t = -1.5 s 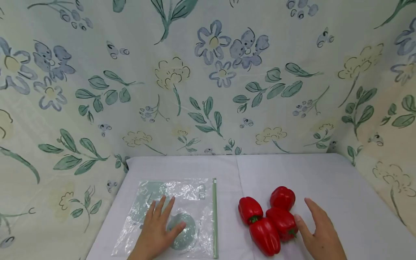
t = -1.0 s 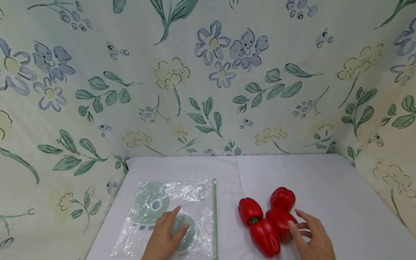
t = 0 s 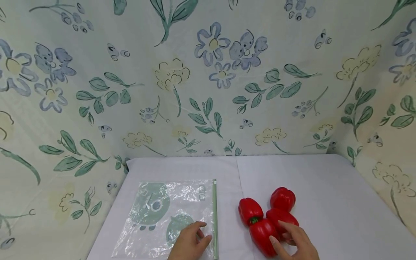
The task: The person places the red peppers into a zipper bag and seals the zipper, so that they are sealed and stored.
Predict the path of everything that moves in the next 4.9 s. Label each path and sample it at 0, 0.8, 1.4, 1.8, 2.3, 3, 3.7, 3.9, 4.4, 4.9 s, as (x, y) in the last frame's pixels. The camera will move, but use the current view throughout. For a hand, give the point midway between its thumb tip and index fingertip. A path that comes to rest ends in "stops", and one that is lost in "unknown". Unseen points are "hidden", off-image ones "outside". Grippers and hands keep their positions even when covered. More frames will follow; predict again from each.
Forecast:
red bell pepper: (265, 237) (265, 237) (265, 237) (265, 237) (265, 237) (265, 237) (263, 239) (262, 238) (260, 238) (253, 240)
left hand: (213, 232) (219, 243) (220, 246) (216, 246) (212, 242) (213, 238) (210, 236) (212, 235) (205, 231) (207, 236)
right hand: (277, 234) (269, 241) (267, 243) (266, 244) (266, 243) (266, 243) (264, 244) (264, 245) (261, 242) (255, 243)

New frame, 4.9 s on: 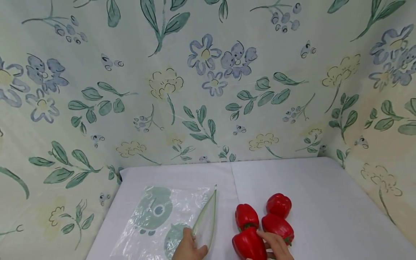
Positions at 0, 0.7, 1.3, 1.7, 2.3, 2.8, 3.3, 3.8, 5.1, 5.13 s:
red bell pepper: (250, 245) (247, 230) (229, 223) (223, 217) (211, 213) (207, 215) (188, 221) stops
left hand: (204, 244) (198, 232) (199, 229) (199, 229) (198, 227) (206, 227) (205, 228) (200, 229) stops
right hand: (252, 248) (252, 230) (234, 220) (230, 216) (217, 217) (208, 220) (213, 221) (260, 218) (285, 237) (285, 236)

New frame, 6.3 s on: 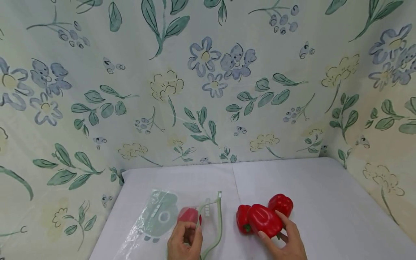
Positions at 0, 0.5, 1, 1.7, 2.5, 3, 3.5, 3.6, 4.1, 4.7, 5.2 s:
red bell pepper: (265, 221) (244, 220) (221, 223) (214, 220) (200, 218) (196, 226) stops
right hand: (270, 225) (248, 223) (226, 226) (217, 223) (212, 220) (220, 217) (247, 212) (250, 214) (250, 219) (252, 217) (252, 215)

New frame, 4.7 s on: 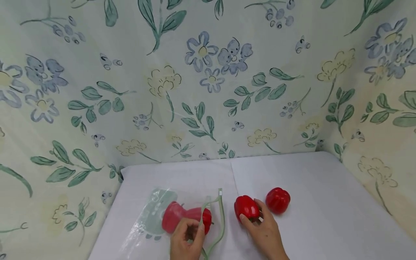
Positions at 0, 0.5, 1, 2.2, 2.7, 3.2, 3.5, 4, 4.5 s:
red bell pepper: (246, 209) (246, 207) (240, 213) (214, 220) (204, 216) (202, 217) (202, 213) stops
right hand: (251, 211) (250, 208) (247, 213) (216, 225) (210, 220) (218, 223) (247, 213) (288, 200) (286, 201)

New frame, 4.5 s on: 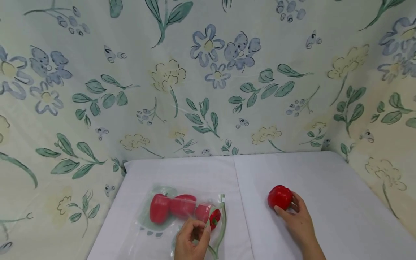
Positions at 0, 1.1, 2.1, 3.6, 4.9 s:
red bell pepper: (280, 199) (258, 218) (214, 231) (189, 235) (189, 235)
left hand: (211, 228) (211, 228) (213, 230) (215, 227) (224, 190)
right hand: (289, 201) (265, 207) (217, 226) (229, 221) (225, 195)

